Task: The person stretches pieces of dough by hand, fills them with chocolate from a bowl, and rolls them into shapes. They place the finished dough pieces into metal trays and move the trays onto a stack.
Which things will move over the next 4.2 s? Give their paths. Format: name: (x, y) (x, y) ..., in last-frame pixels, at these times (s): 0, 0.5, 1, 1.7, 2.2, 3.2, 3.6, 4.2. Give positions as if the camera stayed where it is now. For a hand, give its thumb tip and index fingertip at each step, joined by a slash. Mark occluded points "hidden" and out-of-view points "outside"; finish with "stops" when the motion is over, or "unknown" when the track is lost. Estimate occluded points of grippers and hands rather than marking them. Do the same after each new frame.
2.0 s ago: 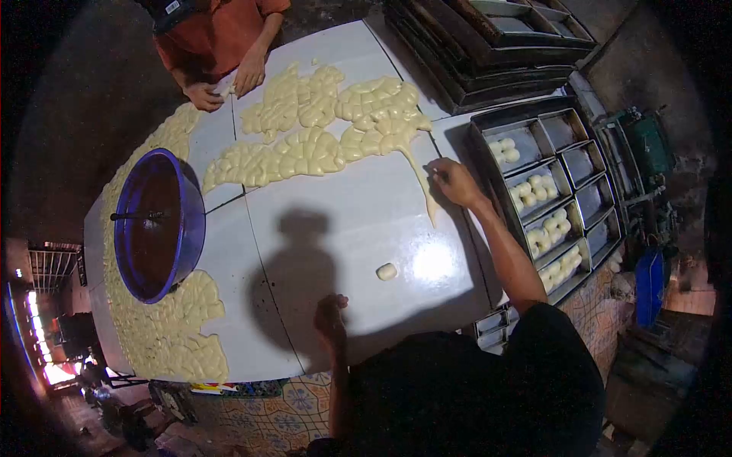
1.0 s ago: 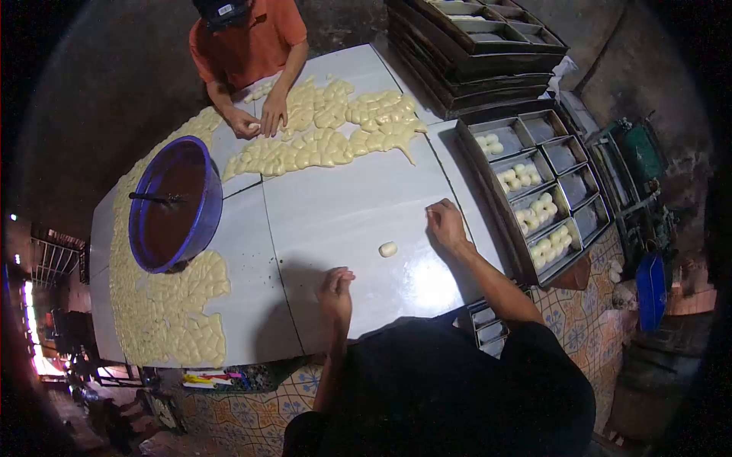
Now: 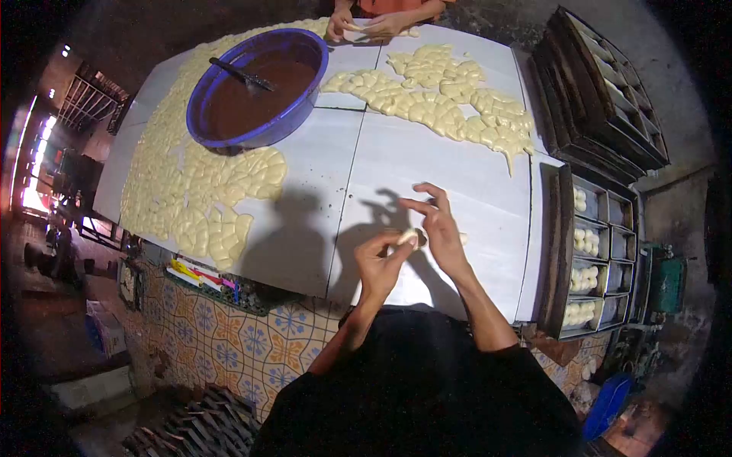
pale filled dough piece: (408, 238) (289, 87) (344, 142) (432, 254) (464, 233) (459, 228) stops
pale filled dough piece: hidden hidden hidden hidden hidden (498, 143) (501, 256) (461, 298)
left hand: (409, 243)/(407, 236) (272, 64)/(286, 80) (301, 107)/(335, 128) (426, 248)/(429, 254) (434, 248)/(429, 228) (408, 234)/(409, 226) (429, 242)/(428, 236) (464, 287)/(462, 292)
right hand: (423, 215)/(406, 209) (404, 200)/(400, 165) (400, 187)/(391, 178) (435, 262)/(431, 249) (466, 242)/(460, 221) (493, 152)/(499, 146) (493, 261)/(495, 251) (579, 310)/(578, 290)

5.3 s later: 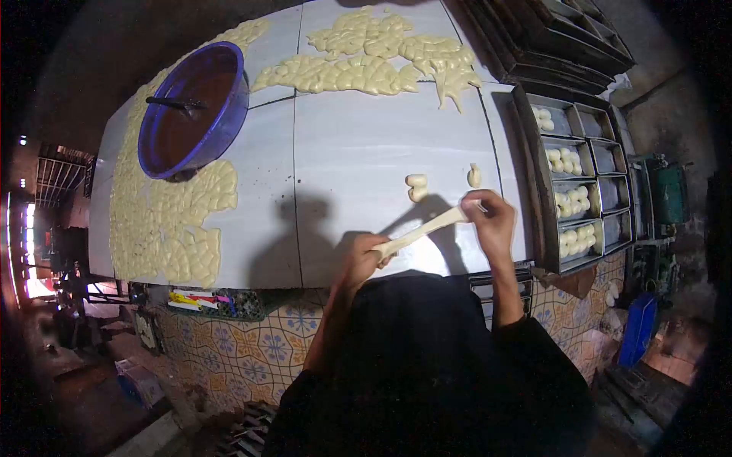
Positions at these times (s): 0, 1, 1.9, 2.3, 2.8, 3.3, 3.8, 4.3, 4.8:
pale filled dough piece: (421, 231) (357, 213) (218, 123) (332, 175) (386, 218) (440, 192) stops
pale soft dough piece: (474, 176) (474, 176) (474, 176) (474, 176) (474, 176) (474, 176) (465, 153) (360, 207) (197, 101)
left hand: (378, 253)/(394, 251) (350, 219)/(348, 212) (212, 105)/(209, 119) (300, 163)/(316, 162) (383, 214)/(381, 207) (393, 216)/(384, 198) (383, 217)/(385, 206) (364, 214)/(363, 201) (196, 89)/(201, 100)
right hand: (465, 201)/(465, 199) (352, 204)/(347, 204) (336, 154)/(336, 135) (337, 178)/(335, 172) (384, 225)/(379, 212) (439, 202)/(442, 169) (467, 149)/(464, 142) (342, 201)/(337, 195) (320, 164)/(336, 125)

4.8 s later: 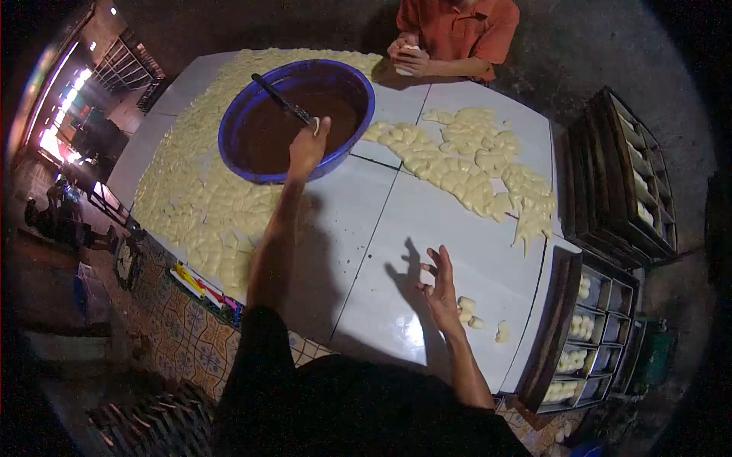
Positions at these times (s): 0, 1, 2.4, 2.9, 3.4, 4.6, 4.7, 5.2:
small oval dough roll: (464, 315) (464, 315) hidden (601, 292) (593, 299) stops
pale filled dough piece: (465, 304) (465, 304) (485, 301) (600, 288) (596, 291) stops
pale filled dough piece: (476, 322) (476, 322) hidden (597, 295) hidden (600, 302) stops
pale soft dough piece: (316, 126) (426, 321) hidden hidden hidden (602, 294) stops
small flat dough scrap: (503, 332) (503, 332) (503, 332) (503, 332) (503, 332) (503, 332) (503, 332) (472, 327)
left hand: (327, 118)/(319, 125) (422, 328)/(427, 312) (389, 315)/(391, 312) (413, 318)/(412, 314) (394, 317)/(394, 316) (482, 331)/(481, 313) (491, 354)/(494, 333) (426, 299)/(427, 306)
right hand: (427, 288)/(443, 245) (432, 331)/(431, 319) (479, 301)/(475, 290) (593, 299)/(606, 268) (597, 303)/(598, 284) (488, 362)/(498, 330) (510, 326)/(523, 299) (504, 344)/(513, 329)

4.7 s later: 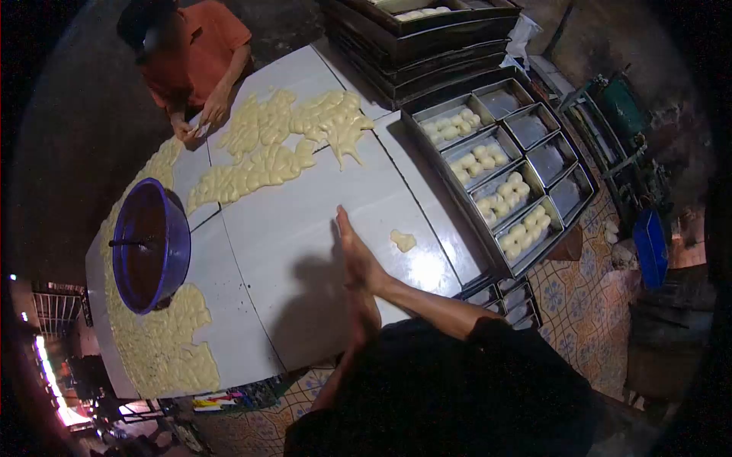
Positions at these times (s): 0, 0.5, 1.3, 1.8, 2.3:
small flat dough scrap: (404, 241) (358, 267) (276, 310) (162, 261) (170, 266)
left hand: (366, 281)/(356, 261) (279, 286)/(288, 290) (248, 326)/(253, 315) (142, 239)/(156, 244) (146, 267)/(167, 264)
right hand: (337, 250)/(345, 211) (395, 253)/(387, 236) (233, 334)/(229, 325) (231, 301)/(235, 265) (237, 290)/(234, 272)

